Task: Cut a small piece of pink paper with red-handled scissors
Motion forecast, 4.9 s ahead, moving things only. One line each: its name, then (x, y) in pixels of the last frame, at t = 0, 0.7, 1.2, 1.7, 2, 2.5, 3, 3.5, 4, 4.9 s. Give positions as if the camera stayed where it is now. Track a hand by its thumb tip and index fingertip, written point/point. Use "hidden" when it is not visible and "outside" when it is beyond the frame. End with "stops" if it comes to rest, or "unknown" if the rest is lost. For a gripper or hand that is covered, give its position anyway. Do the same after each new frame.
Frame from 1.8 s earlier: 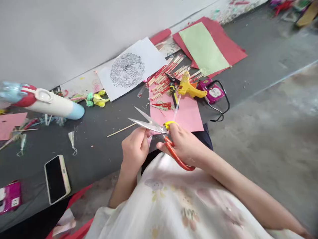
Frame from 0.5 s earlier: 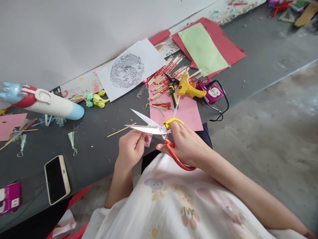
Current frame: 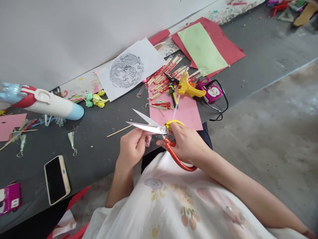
left hand: (146, 132)/(149, 139) (146, 132)/(148, 138) (148, 131)/(150, 140) (147, 131)/(148, 141) (147, 131)/(149, 143) (148, 132)/(153, 138) (148, 129)/(149, 128) (147, 131)/(149, 140) (149, 131)/(150, 141) (149, 131)/(154, 137)

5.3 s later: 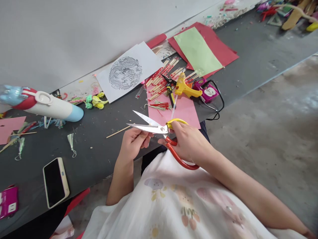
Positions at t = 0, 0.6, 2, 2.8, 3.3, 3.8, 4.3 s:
left hand: (147, 129)/(152, 137) (146, 131)/(150, 134) (148, 133)/(152, 138) (150, 133)/(153, 141) (151, 131)/(153, 140) (151, 128)/(154, 137) (149, 126)/(149, 129)
right hand: (160, 138)/(170, 133) (158, 144)/(166, 127) (164, 139)/(171, 131) (161, 148)/(169, 133) (167, 139)/(171, 132) (166, 137)/(173, 135) (163, 134)/(173, 141)

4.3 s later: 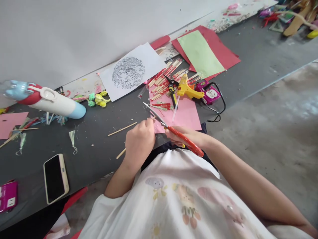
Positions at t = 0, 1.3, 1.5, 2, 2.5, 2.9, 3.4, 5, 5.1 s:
left hand: (152, 125)/(151, 127) (147, 127)/(151, 126) (146, 126)/(149, 130) (148, 125)/(150, 135) (148, 126)/(151, 135) (147, 127)/(150, 135) (147, 128)/(146, 139) (153, 121)/(151, 129) (153, 120)/(150, 129)
right hand: (165, 133)/(174, 140) (159, 136)/(168, 135) (158, 136)/(167, 132) (158, 141)/(166, 130) (160, 144)/(168, 135) stops

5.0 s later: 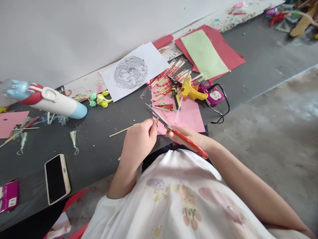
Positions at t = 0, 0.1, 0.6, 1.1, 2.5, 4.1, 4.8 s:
red-handled scissors: hidden (167, 127) (167, 127) (167, 129) (165, 131) hidden (151, 128)
thin wooden stick: (120, 158) (120, 158) hidden hidden (124, 150) (109, 150) (108, 156)
left hand: (157, 123)/(154, 131) (157, 123)/(154, 131) (152, 127)/(151, 133) (151, 130)/(154, 133) (152, 128)/(151, 134) (134, 119)/(136, 126) (135, 130)/(137, 133)

